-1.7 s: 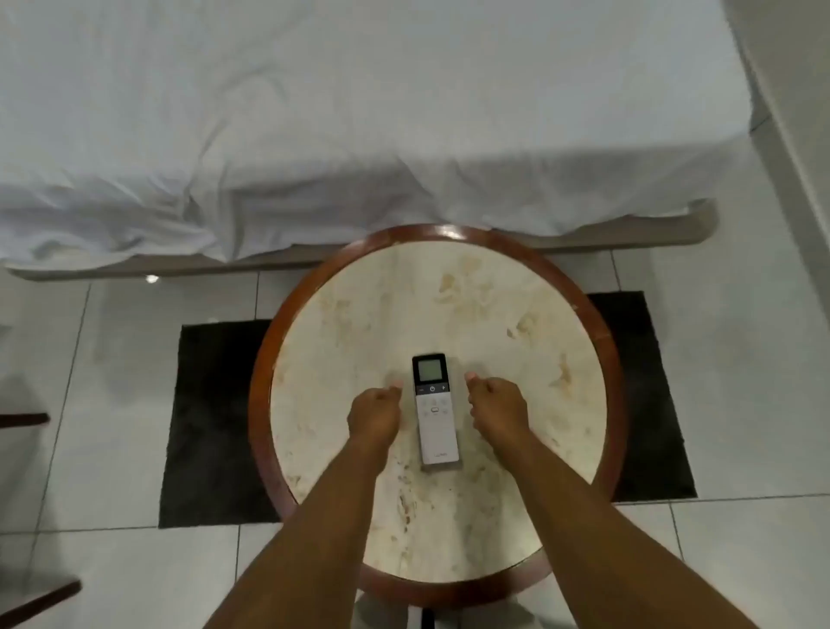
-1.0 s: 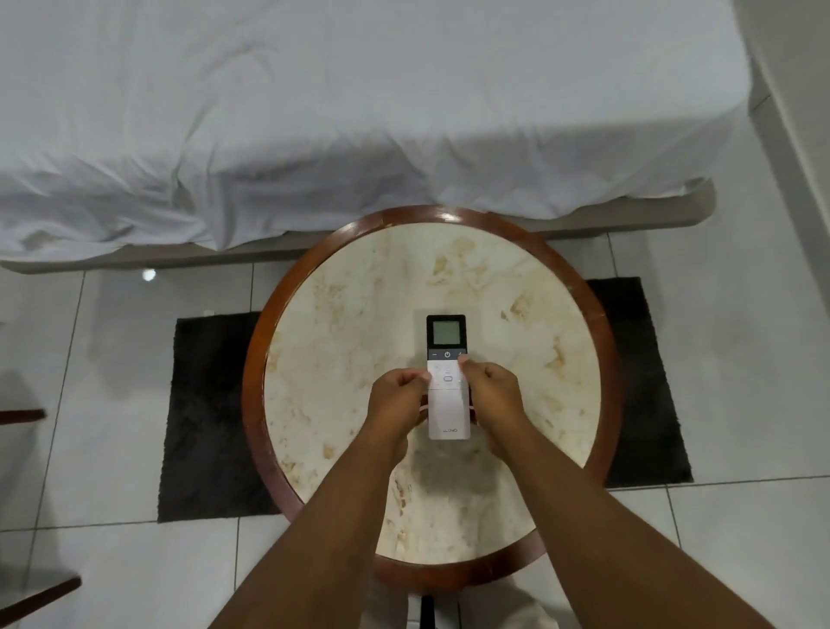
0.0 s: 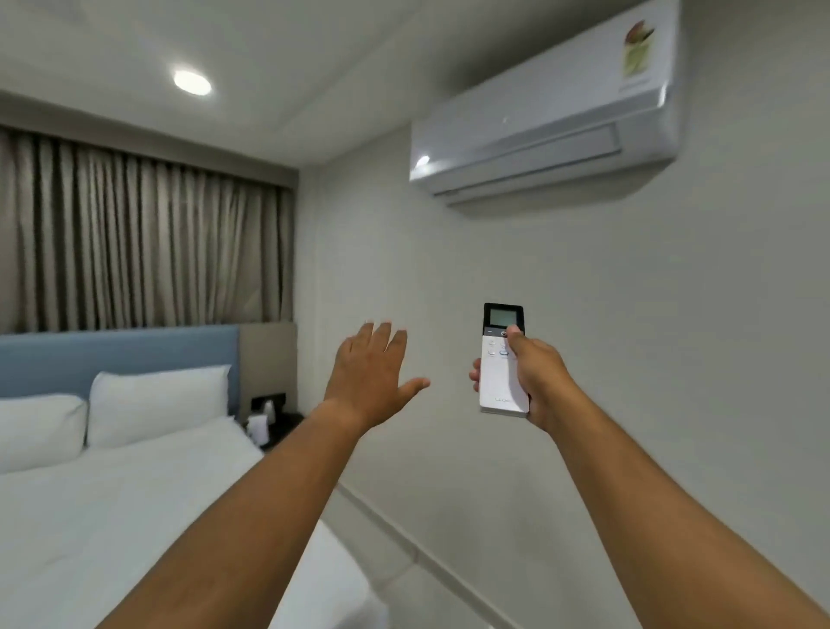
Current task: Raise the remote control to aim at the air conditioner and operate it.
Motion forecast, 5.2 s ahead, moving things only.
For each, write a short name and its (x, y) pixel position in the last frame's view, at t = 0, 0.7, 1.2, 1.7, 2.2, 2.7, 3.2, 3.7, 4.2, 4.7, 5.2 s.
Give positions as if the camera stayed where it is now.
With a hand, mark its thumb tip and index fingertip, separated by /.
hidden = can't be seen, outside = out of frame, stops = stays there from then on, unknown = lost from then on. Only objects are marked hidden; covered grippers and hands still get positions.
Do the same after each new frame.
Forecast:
white remote control with black display: (504, 359) (582, 222) (579, 226) (562, 244) (560, 239) (547, 245) (553, 254) (563, 248) (565, 228) (566, 215) (560, 209)
left hand: (429, 367)/(402, 316) (476, 196)/(438, 129) (490, 202)/(447, 131) (480, 210)/(428, 135) (457, 206)/(402, 132) (450, 214)/(397, 145) (460, 222)/(410, 157) (469, 218)/(419, 152) (472, 205)/(422, 138) (475, 195)/(424, 124) (464, 191)/(413, 120)
right hand: (513, 322)/(494, 344) (580, 181)/(574, 200) (587, 181)/(573, 195) (553, 235)/(554, 222) (556, 217)/(540, 217) (544, 227)/(528, 228) (549, 238)/(537, 238) (559, 234)/(547, 231) (562, 210)/(552, 211) (561, 196)/(551, 196) (555, 193)/(543, 194)

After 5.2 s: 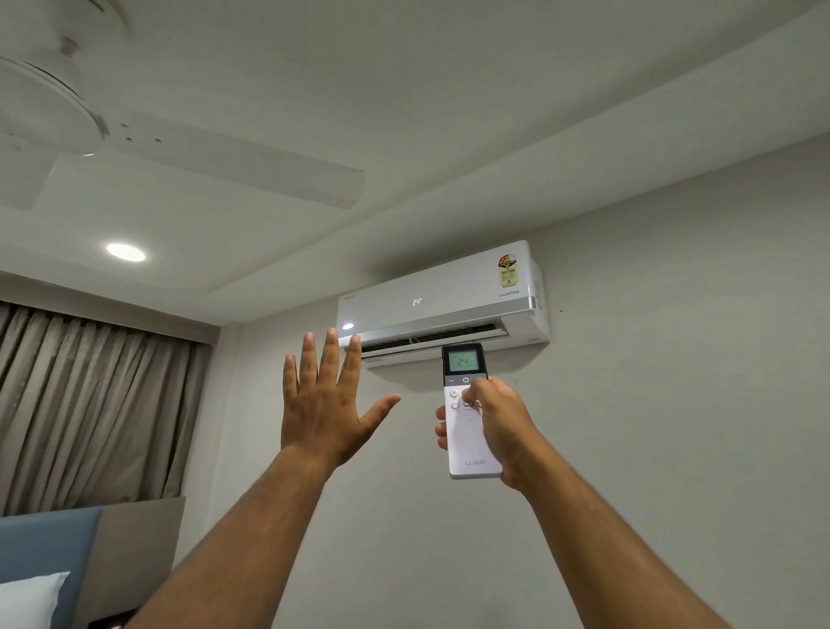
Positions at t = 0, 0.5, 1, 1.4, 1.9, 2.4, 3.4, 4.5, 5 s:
left hand: (392, 394)/(349, 334) (390, 395)/(349, 335) (387, 398)/(346, 338) (384, 398)/(343, 338) (384, 395)/(342, 336) (385, 398)/(342, 338) (380, 405)/(337, 345) (373, 389)/(331, 329) (371, 392)/(328, 333)

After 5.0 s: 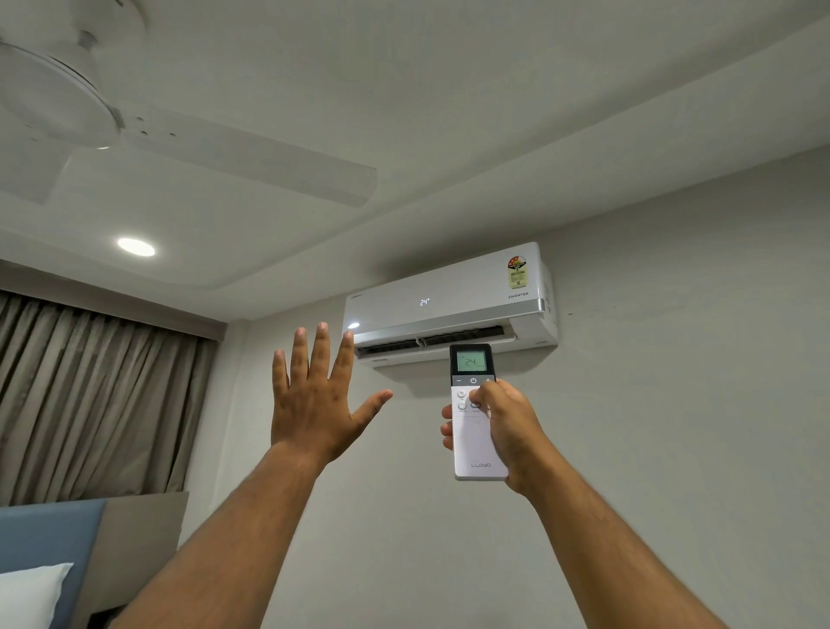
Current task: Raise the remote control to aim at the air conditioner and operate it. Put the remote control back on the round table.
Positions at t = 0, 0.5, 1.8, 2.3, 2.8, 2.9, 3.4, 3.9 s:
white remote control with black display: (476, 411) (479, 416) (461, 435) (304, 491) outside outside hidden hidden
left hand: (384, 390)/(341, 330) (387, 387)/(345, 328) (386, 397)/(371, 397) (285, 454)/(293, 477) outside outside unknown
right hand: (473, 400)/(461, 394) (475, 405)/(464, 399) (467, 394)/(449, 420) (319, 446)/(296, 464) outside outside unknown

